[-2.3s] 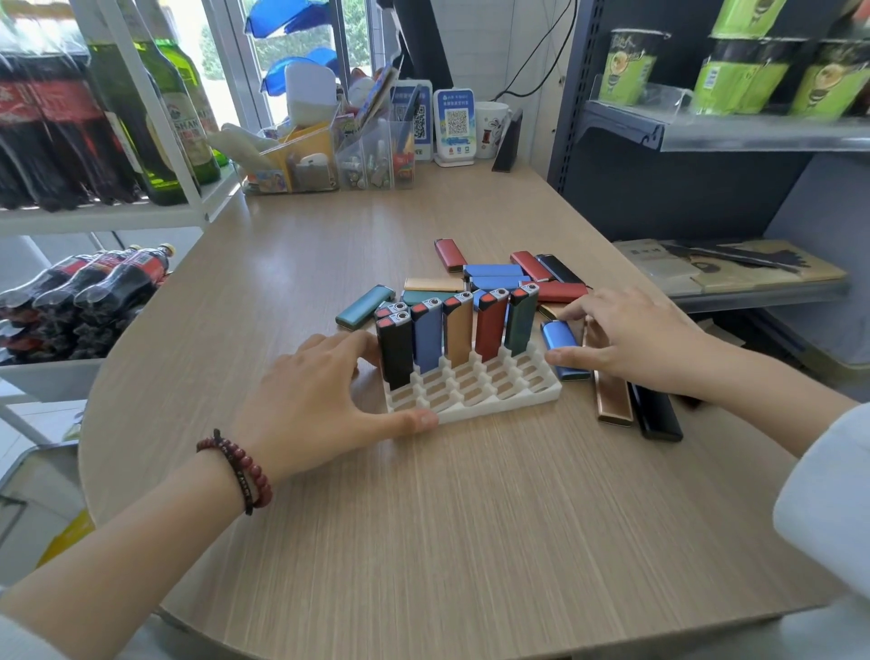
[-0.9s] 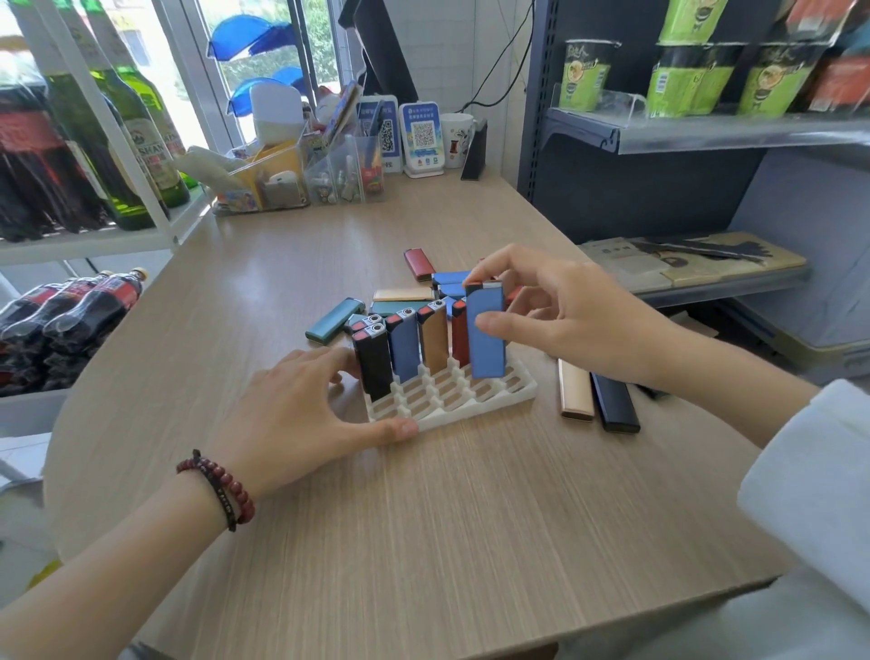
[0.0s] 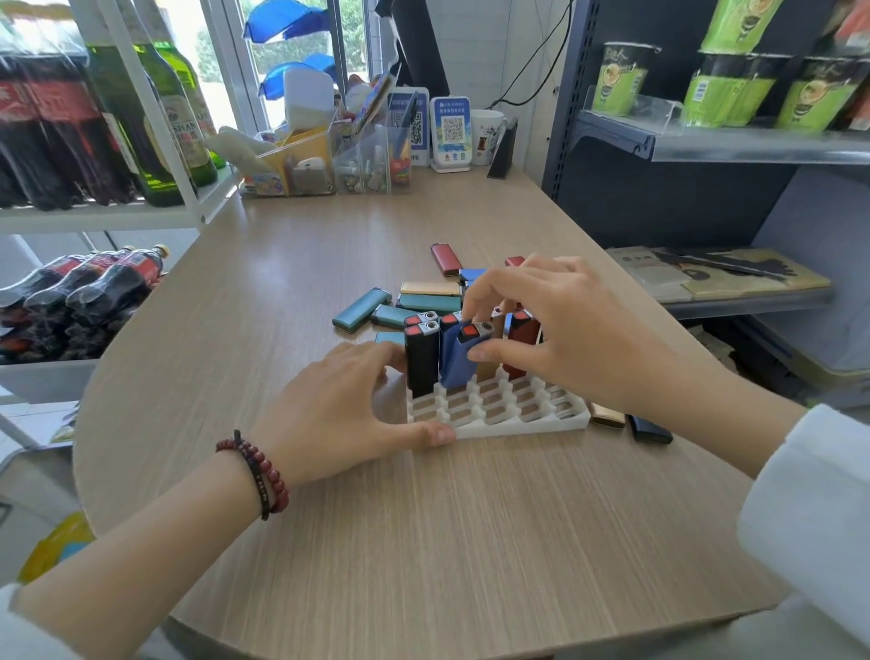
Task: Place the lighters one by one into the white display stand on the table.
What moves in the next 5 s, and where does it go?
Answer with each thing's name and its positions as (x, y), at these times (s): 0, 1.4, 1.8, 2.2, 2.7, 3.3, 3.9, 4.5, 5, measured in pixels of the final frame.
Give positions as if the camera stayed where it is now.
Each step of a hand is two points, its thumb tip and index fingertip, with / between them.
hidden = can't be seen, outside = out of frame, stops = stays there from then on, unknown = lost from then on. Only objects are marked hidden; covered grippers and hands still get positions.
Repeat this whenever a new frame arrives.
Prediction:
gold lighter: hidden (592, 338) (592, 343) (592, 335) (588, 338) (513, 353) (494, 356) (482, 356) (459, 339)
left hand: (458, 435)/(432, 352) (457, 421)/(432, 341) (465, 435)/(423, 363) (457, 426)/(427, 344) (460, 422)/(431, 344) (453, 435)/(422, 362) (454, 430)/(426, 371) (447, 428)/(428, 347) (450, 436)/(423, 354)
right hand: (469, 351)/(462, 312) (574, 355)/(593, 292) (568, 362)/(584, 302) (568, 370)/(578, 286) (578, 305)/(579, 277) (529, 339)/(517, 310) (507, 352)/(497, 324) (490, 340)/(477, 320) (512, 350)/(500, 290)

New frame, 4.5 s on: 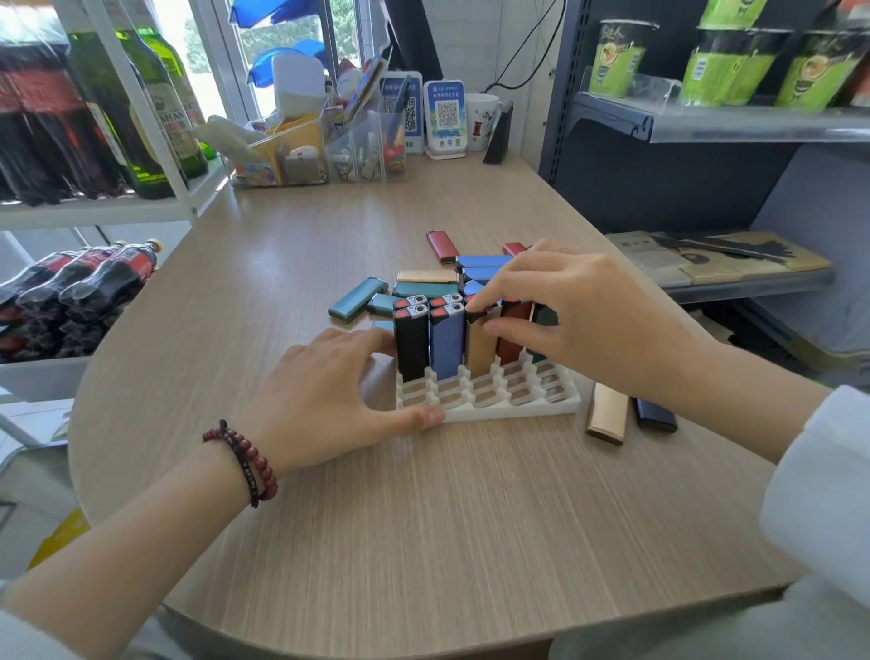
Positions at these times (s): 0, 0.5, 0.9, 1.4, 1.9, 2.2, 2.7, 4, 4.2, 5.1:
white display stand: (488, 391) (490, 390) (492, 386) (465, 373) (461, 367) (462, 367) (465, 367) (472, 374) (469, 377) (475, 381)
gold lighter: (480, 343) (460, 332) stops
red lighter: (553, 281) (553, 281) (553, 281) (553, 281) (546, 283) (552, 291) (581, 299) (513, 326) (519, 322) (503, 328)
left hand: (445, 416)/(425, 335) (448, 423)/(420, 342) (457, 423)/(418, 344) (442, 406)/(392, 333) (440, 402)/(394, 330) (440, 406)/(394, 328) (439, 403)/(396, 322) (435, 407)/(406, 329) (431, 406)/(407, 318) (435, 409)/(411, 330)
right hand: (487, 326)/(474, 306) (510, 336)/(497, 275) (566, 318)/(571, 255) (570, 322)/(576, 269) (551, 303)/(550, 255) (561, 301)/(560, 280) (585, 307)/(572, 283) (517, 333)/(517, 299) (524, 325)/(525, 288) (506, 321)/(507, 292)

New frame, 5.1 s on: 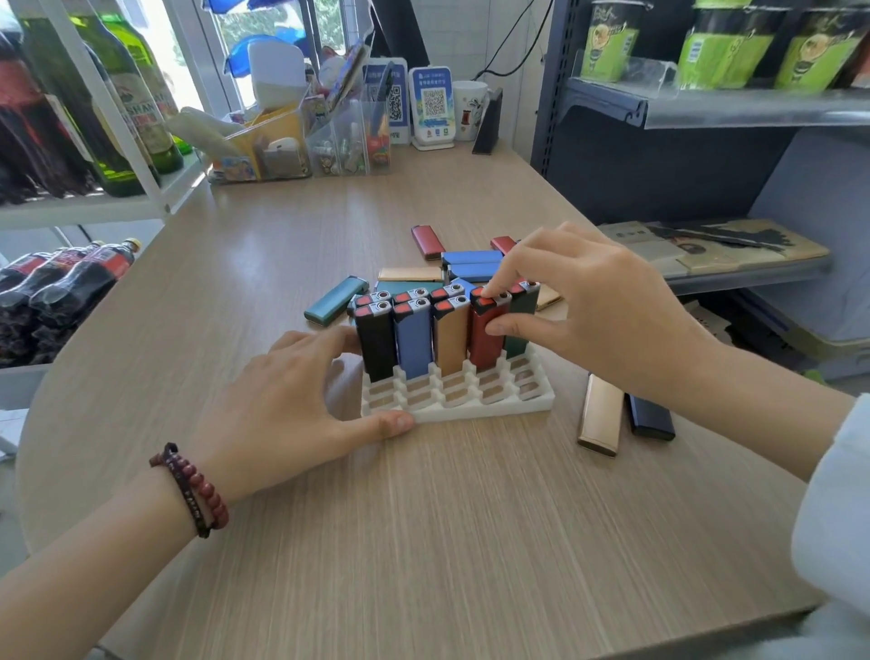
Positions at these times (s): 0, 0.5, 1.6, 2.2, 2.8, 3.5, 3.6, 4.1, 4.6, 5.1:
white display stand: (457, 389) (459, 385) (439, 406) (438, 407) (442, 403) (449, 397) (445, 396) (454, 395) (452, 397) (463, 389)
dark green lighter: (405, 287) (405, 287) (405, 287) (365, 299) (427, 248) (539, 298) (533, 308) (521, 326) (517, 329) (537, 323)
left hand: (411, 422)/(389, 334) (416, 431)/(386, 332) (393, 433)/(372, 358) (389, 439)/(364, 344) (407, 432)/(378, 327) (411, 427)/(379, 326) (408, 423)/(377, 321) (413, 436)/(378, 324) (406, 433)/(379, 342) (422, 427)/(393, 330)
right hand: (488, 325)/(490, 292) (492, 312)/(485, 283) (339, 291)/(346, 276) (332, 299)/(340, 284) (409, 210)/(390, 185) (528, 284)/(514, 254) (533, 295)/(517, 264) (542, 319)/(525, 292) (535, 299)/(524, 286) (551, 334)/(533, 276)

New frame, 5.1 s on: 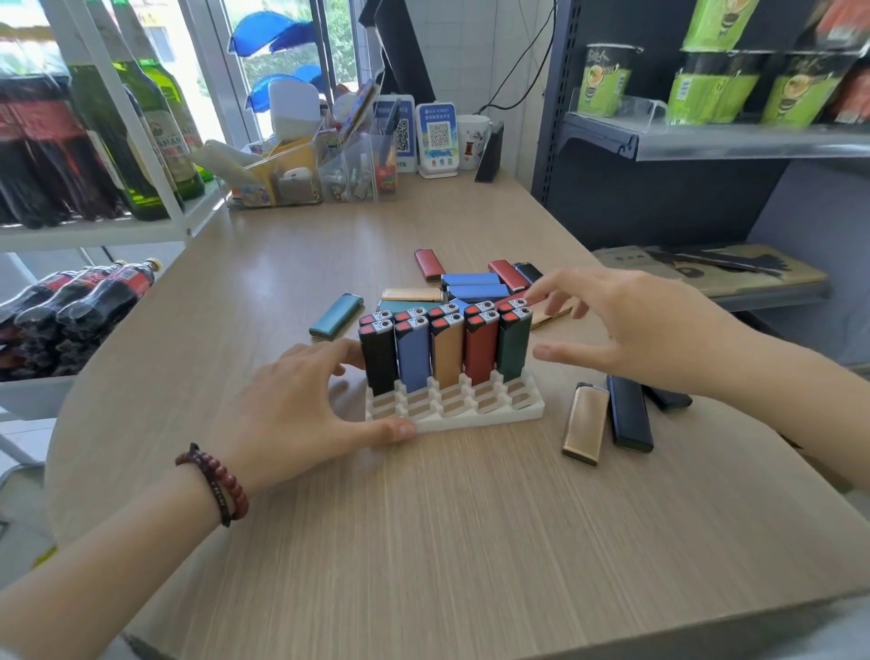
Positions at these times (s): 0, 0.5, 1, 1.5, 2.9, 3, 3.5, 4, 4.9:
white display stand: (454, 400) (478, 395) (478, 395) (479, 398) (466, 411) (466, 412) (465, 411) (459, 419) (464, 409)
black lighter: (628, 412) (628, 412) (628, 407) (595, 383) (400, 369) (400, 371) (396, 375) (389, 373) (384, 377)
left hand: (415, 432)/(391, 346) (451, 423)/(416, 333) (444, 427)/(411, 339) (444, 426)/(414, 353) (426, 441)/(400, 361) (427, 440)/(399, 366) (435, 446)/(406, 352) (428, 438)/(401, 343) (429, 443)/(395, 356)
right hand: (534, 350)/(520, 297) (621, 401)/(598, 344) (633, 450)/(610, 363) (583, 355)/(563, 335) (403, 353)/(390, 330) (403, 357)/(390, 333) (396, 358)/(391, 329) (406, 381)/(384, 327) (469, 273)/(470, 254)

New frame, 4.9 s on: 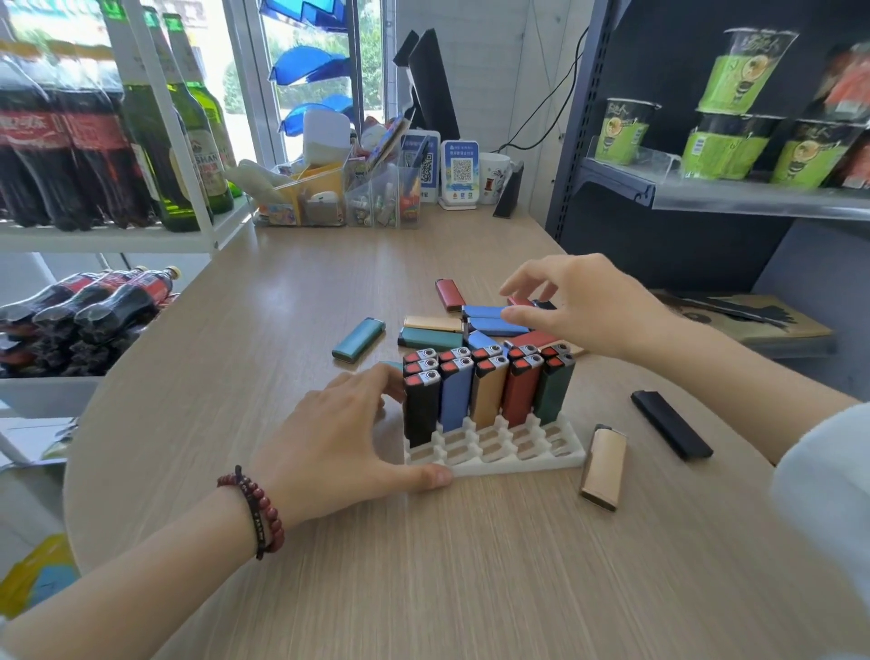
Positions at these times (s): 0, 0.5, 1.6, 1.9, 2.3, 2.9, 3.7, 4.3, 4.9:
blue lighter: (483, 342) (479, 341) (503, 303) (503, 305) (467, 389) (452, 405) stops
left hand: (458, 479)/(426, 388) (453, 476)/(428, 377) (466, 487)/(428, 374) (463, 482)/(427, 368) (460, 477)/(429, 373) (453, 476)/(427, 369) (456, 481)/(427, 369) (464, 489)/(427, 377) (456, 481)/(428, 368)
right hand: (501, 310)/(501, 292) (473, 340)/(479, 328) (505, 302)/(506, 263) (507, 298)/(524, 273) (465, 374)/(452, 336) (458, 401)/(438, 358) (476, 427)/(448, 365) (588, 460)/(572, 348) (608, 516)/(596, 433)

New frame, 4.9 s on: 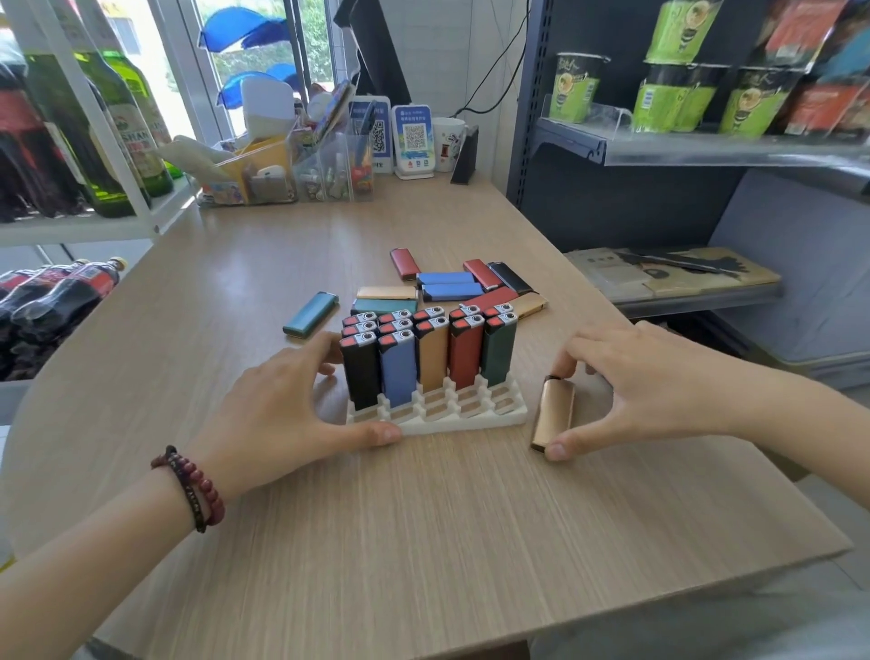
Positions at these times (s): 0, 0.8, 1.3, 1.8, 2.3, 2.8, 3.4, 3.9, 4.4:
gold lighter: (553, 415) (469, 370) (427, 355) (431, 361) stops
red lighter: (491, 298) (491, 298) (491, 298) (491, 298) (491, 298) (491, 298) (491, 298) (484, 302) (513, 288)
right hand: (548, 455)/(541, 381) (467, 347)/(450, 323) (428, 339)/(422, 316) (427, 347)/(418, 321) (462, 362)/(442, 299) (527, 309)/(528, 265) (487, 280)/(492, 270) (490, 304)/(485, 295) (504, 295)/(507, 282)

